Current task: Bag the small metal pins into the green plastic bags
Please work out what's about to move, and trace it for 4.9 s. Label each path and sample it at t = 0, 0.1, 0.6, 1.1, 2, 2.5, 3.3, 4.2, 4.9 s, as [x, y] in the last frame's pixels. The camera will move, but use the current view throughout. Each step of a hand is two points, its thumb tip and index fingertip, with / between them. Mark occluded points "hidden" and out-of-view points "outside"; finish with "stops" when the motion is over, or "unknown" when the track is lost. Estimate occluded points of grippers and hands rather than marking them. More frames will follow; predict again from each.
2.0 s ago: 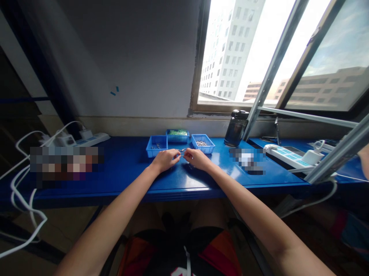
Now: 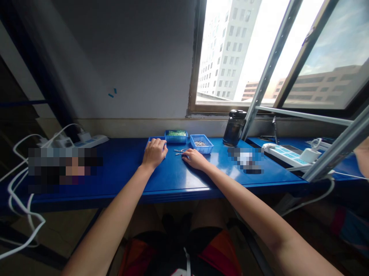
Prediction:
left hand: [166, 147]/[167, 144] [172, 152]/[174, 151] [176, 160]/[176, 160] [177, 159]/[177, 156] [178, 159]/[178, 159] [177, 162]/[179, 159] [178, 159]/[178, 159] [176, 158]/[176, 159] [180, 159]/[182, 158]

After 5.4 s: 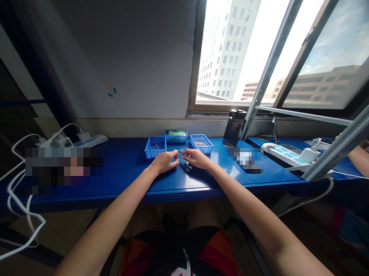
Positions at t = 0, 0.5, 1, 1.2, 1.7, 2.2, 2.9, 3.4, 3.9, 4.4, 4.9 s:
right hand: [183, 158]/[182, 157] [185, 157]/[184, 159] [187, 159]/[186, 159] [185, 157]/[186, 159] [185, 156]/[185, 160] [185, 158]/[184, 159] [183, 159]/[182, 160] [182, 160]/[182, 161] [180, 158]/[179, 157] [182, 157]/[182, 157] [182, 160]/[183, 164]

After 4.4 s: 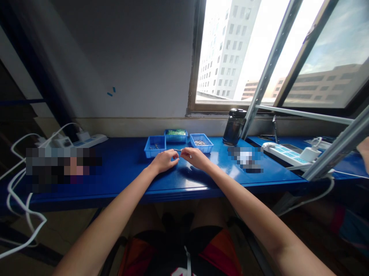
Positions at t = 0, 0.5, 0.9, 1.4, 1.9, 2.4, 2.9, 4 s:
right hand: [182, 156]/[182, 157] [182, 160]/[183, 164] [202, 144]/[203, 145] [187, 157]/[186, 154] [181, 158]/[181, 156] [186, 158]/[182, 157] [182, 158]/[180, 158] [182, 159]/[180, 157]

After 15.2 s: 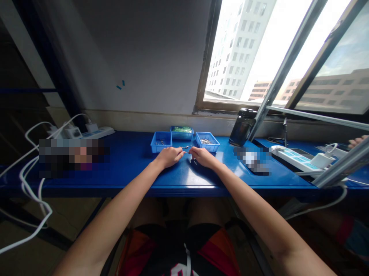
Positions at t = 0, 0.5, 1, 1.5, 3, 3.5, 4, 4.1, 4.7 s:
left hand: [184, 154]/[180, 156] [185, 155]/[188, 152] [186, 157]/[187, 155] [185, 154]/[184, 154] stops

